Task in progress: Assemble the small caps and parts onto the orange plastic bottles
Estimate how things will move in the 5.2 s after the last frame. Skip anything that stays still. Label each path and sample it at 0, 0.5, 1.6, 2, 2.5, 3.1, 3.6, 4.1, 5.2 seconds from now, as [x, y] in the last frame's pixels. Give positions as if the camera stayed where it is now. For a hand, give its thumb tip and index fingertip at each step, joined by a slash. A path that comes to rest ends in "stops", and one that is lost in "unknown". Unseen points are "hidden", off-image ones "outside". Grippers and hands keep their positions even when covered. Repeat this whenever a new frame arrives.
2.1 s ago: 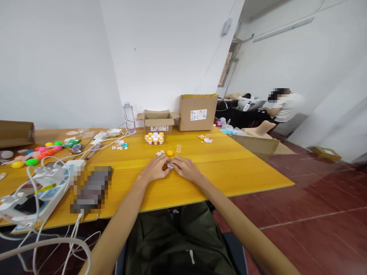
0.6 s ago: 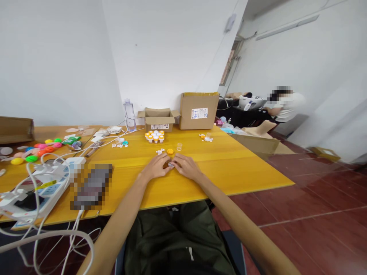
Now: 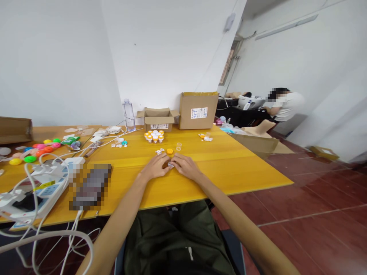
orange round plastic cap: [170, 151] [170, 151] [174, 153] [173, 156] [175, 155] [175, 157] [175, 157] [174, 157] [171, 159]
right hand: [170, 163]/[169, 166] [170, 163]/[170, 166] [175, 157]/[172, 159] [174, 157]/[174, 159] [175, 153]/[177, 157] [174, 154]/[178, 159] [175, 155]/[177, 159] [175, 155]/[177, 159] [171, 159]/[173, 162]

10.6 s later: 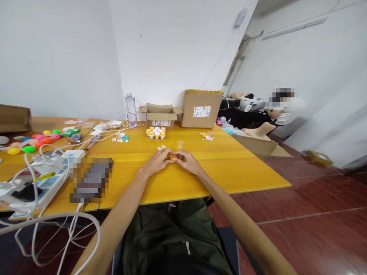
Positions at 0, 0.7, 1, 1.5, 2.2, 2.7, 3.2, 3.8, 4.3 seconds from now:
small white round plastic base: [173, 161] [175, 156] [176, 154] hidden hidden hidden hidden hidden hidden
small white patterned part: hidden hidden [160, 152] [159, 152] [164, 153] [168, 151] stops
left hand: [172, 161]/[172, 158] [158, 152]/[164, 147] [159, 153]/[163, 152] [160, 154]/[162, 152] [166, 158]/[166, 153] [170, 155]/[166, 151] [172, 155]/[165, 153] [171, 153]/[167, 153] [171, 157]/[167, 153]
right hand: [171, 159]/[169, 158] [175, 155]/[173, 155] [178, 153]/[174, 153] [171, 156]/[167, 153] [169, 156]/[161, 153] [172, 151]/[167, 149] [170, 153]/[166, 154] [169, 154]/[165, 156] [171, 152]/[169, 154]

